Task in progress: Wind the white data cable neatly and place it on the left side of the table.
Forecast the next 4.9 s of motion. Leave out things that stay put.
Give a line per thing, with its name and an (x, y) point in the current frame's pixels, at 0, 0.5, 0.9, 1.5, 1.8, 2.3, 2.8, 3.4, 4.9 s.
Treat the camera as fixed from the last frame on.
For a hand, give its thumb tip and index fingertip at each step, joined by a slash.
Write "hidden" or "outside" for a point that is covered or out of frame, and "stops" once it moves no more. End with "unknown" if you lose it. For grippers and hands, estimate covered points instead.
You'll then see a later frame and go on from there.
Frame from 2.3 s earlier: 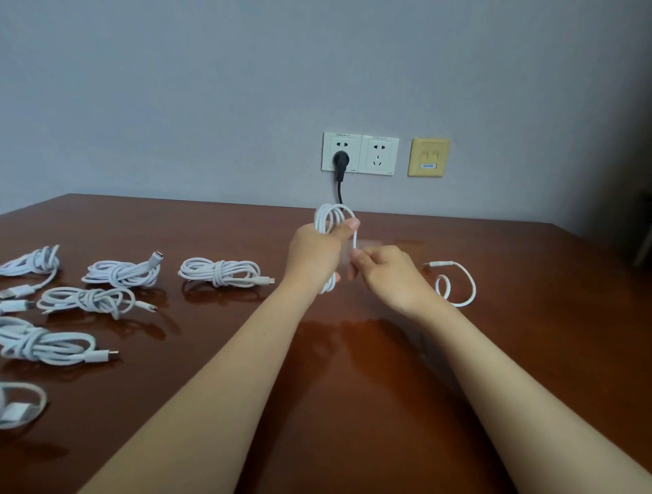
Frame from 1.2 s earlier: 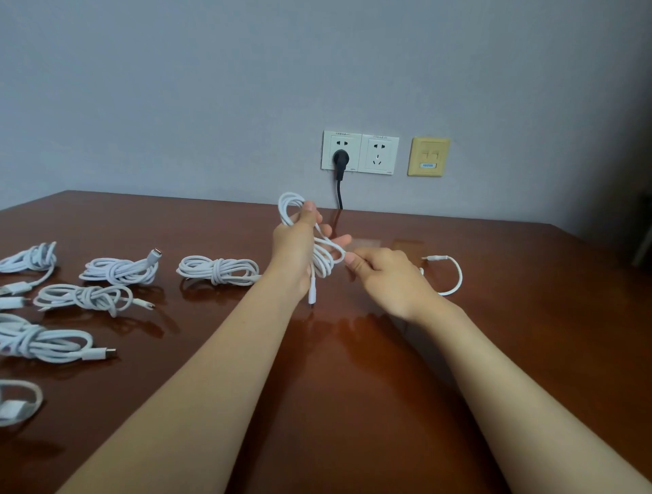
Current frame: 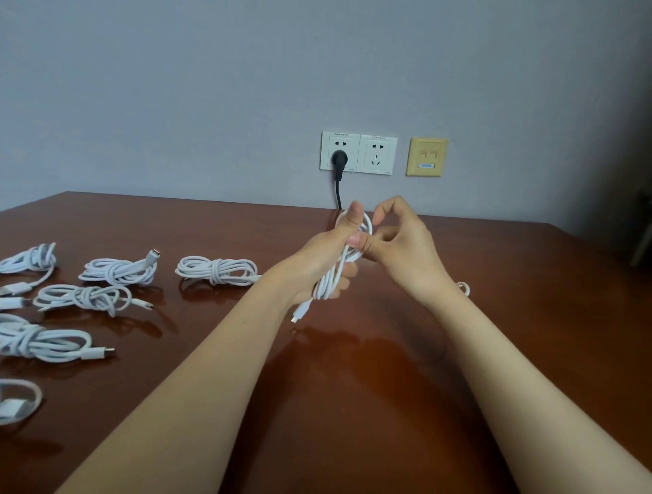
white data cable: (343, 255) (351, 287) (367, 284) (386, 276) (389, 277) (379, 267) (370, 275) (366, 237) (347, 228)
left hand: (370, 200)/(360, 256) (374, 317)/(373, 300) (384, 292)/(389, 279) (398, 271)/(401, 295) (395, 267)/(393, 292) (368, 285)/(373, 293) (350, 291)/(348, 295) (355, 246)/(371, 264) (339, 237)/(334, 244)
right hand: (344, 232)/(376, 225) (362, 225)/(382, 263) (373, 236)/(386, 272) (408, 220)/(413, 253) (415, 216)/(415, 249) (401, 211)/(402, 245) (379, 230)/(385, 259) (378, 249)/(371, 265) (351, 256)/(355, 272)

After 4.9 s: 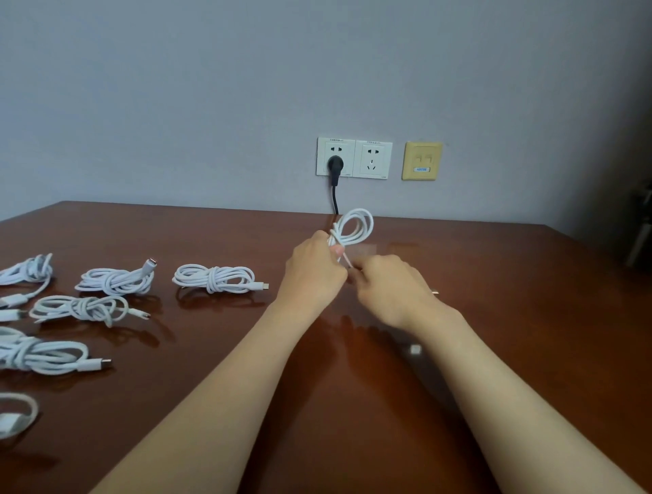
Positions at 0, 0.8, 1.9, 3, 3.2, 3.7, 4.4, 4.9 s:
white data cable: (343, 234) (394, 281) (352, 248) (345, 269) (344, 270) (344, 280) (353, 279) (337, 288)
left hand: (335, 243)/(330, 250) (376, 279)/(380, 279) (359, 259)/(367, 239) (335, 244)/(346, 244) (330, 243)/(339, 245) (341, 247)/(339, 249) (336, 251)/(344, 247) (318, 264)/(316, 264)
right hand: (347, 262)/(352, 278) (385, 263)/(387, 263) (360, 239)/(354, 256) (339, 243)/(333, 253) (340, 244)/(331, 250) (340, 260)/(327, 271) (348, 262)/(337, 266) (335, 264)/(342, 260)

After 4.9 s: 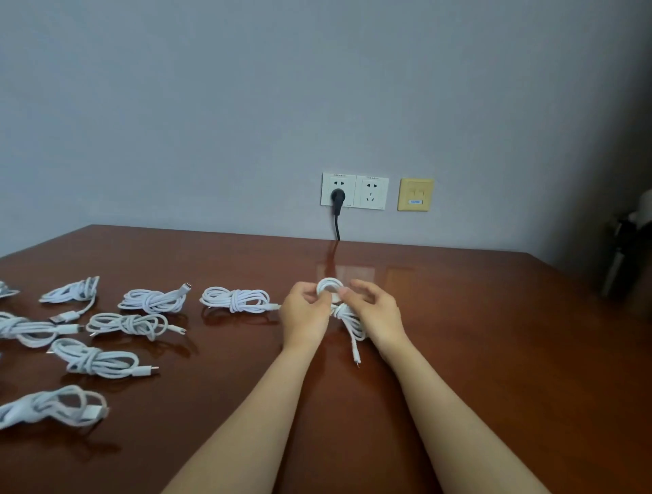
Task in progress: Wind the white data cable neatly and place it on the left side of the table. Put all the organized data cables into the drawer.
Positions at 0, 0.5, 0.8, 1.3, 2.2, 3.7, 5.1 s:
white data cable: (340, 310) (257, 329) (249, 330) (226, 344) stops
left hand: (324, 289)/(322, 289) (239, 313)/(223, 315) (228, 337)/(217, 326) (110, 383)/(123, 377) outside outside outside
right hand: (339, 289)/(344, 285) (282, 341)/(280, 323) (269, 357)/(277, 312) (216, 371)/(198, 367) outside outside outside

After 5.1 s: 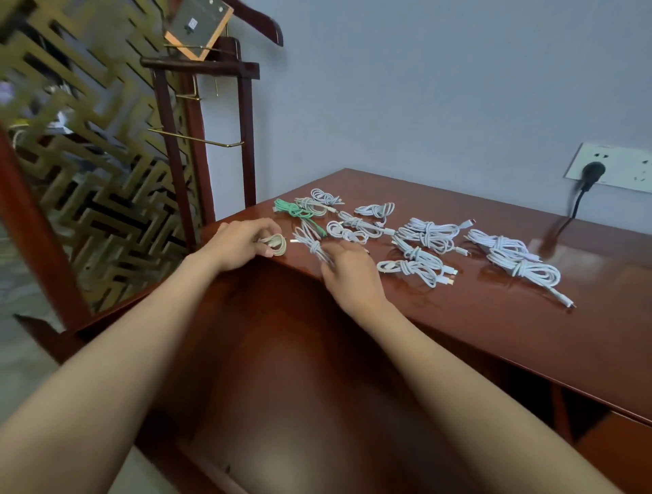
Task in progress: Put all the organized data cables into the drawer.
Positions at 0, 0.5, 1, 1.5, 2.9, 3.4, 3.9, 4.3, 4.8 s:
cream coiled cable: (263, 243) (246, 258) (247, 292) (255, 289) stops
white coiled cable: (316, 247) (299, 299) (300, 311) stops
green coiled cable: (293, 210) (293, 210) (293, 210) (293, 210) (281, 230) (248, 264) (223, 315) (243, 306) (243, 306)
white coiled cable: (347, 232) (347, 232) (347, 232) (347, 232) (323, 249) (298, 288) (286, 337) (296, 334) (296, 334)
left hand: (271, 250)/(280, 232) (253, 265)/(263, 248) (247, 289)/(263, 280) (241, 248)/(261, 247) (274, 234)/(297, 222) (245, 270)/(250, 271) (227, 314)/(238, 312) (257, 257)/(268, 262) (300, 211)/(318, 196)
right hand: (327, 258)/(322, 248) (314, 308)/(311, 300) (316, 316)/(314, 304) (299, 288)/(309, 296) (332, 249)/(334, 243) (305, 294)/(303, 279) (295, 339)/(293, 332) (308, 261)/(302, 261) (360, 226)/(359, 221)

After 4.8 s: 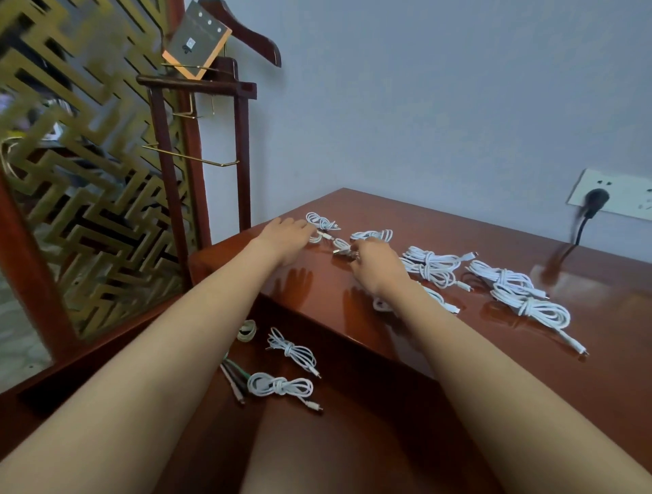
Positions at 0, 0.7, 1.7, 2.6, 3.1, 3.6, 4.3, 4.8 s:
off-white coiled cable: (309, 235) (305, 244) (200, 362) (199, 382) stops
white coiled cable: (348, 250) (340, 256) (266, 345) (278, 407) stops
white coiled cable: (372, 236) (372, 236) (372, 236) (372, 236) (372, 236) (369, 236) (358, 244) (349, 253)
left hand: (293, 239)/(313, 223) (294, 238)/(307, 226) (194, 355)/(217, 345) (212, 335)/(239, 339) (287, 247)/(307, 252) (322, 226)/(329, 213) (317, 226)/(330, 210) (314, 232)/(325, 211)
right hand: (356, 257)/(355, 251) (354, 254)/(355, 245) (266, 356)/(269, 333) (283, 357)/(283, 357) (361, 262)/(360, 263) (368, 249)/(376, 226) (364, 247)/(367, 238) (352, 251)/(360, 236)

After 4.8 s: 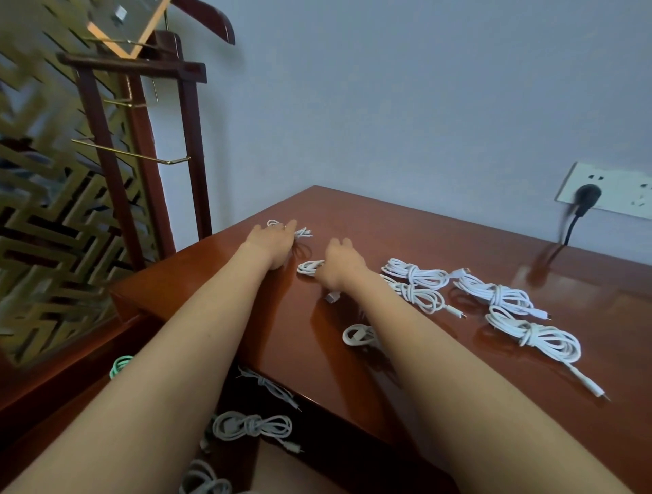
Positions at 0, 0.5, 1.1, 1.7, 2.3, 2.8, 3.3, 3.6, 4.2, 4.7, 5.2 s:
white coiled cable: (288, 228) (296, 238) (235, 296) outside outside outside stops
white coiled cable: (319, 268) (321, 266) (279, 303) outside outside outside stops
white coiled cable: (363, 336) (363, 336) (363, 336) (363, 336) (363, 336) (363, 336) (384, 339) (378, 343) (371, 368) (377, 484) (354, 447)
white coiled cable: (401, 317) (401, 317) (401, 317) (401, 317) (401, 317) (401, 317) (401, 317) (404, 319) (420, 357) outside outside
left hand: (276, 244)/(290, 218) (285, 242)/(290, 231) (240, 299)/(247, 287) (83, 490)/(116, 470) outside (200, 418)/(230, 431) (374, 352)/(374, 312) (383, 357)/(380, 320) (381, 379)/(378, 354) outside/(384, 493) (356, 466)/(359, 435)
right hand: (321, 269)/(331, 248) (332, 274)/(335, 259) (276, 311)/(299, 311) outside outside (266, 442)/(262, 459) (451, 331)/(427, 314) (419, 338)/(415, 320) (441, 388)/(446, 374) outside outside

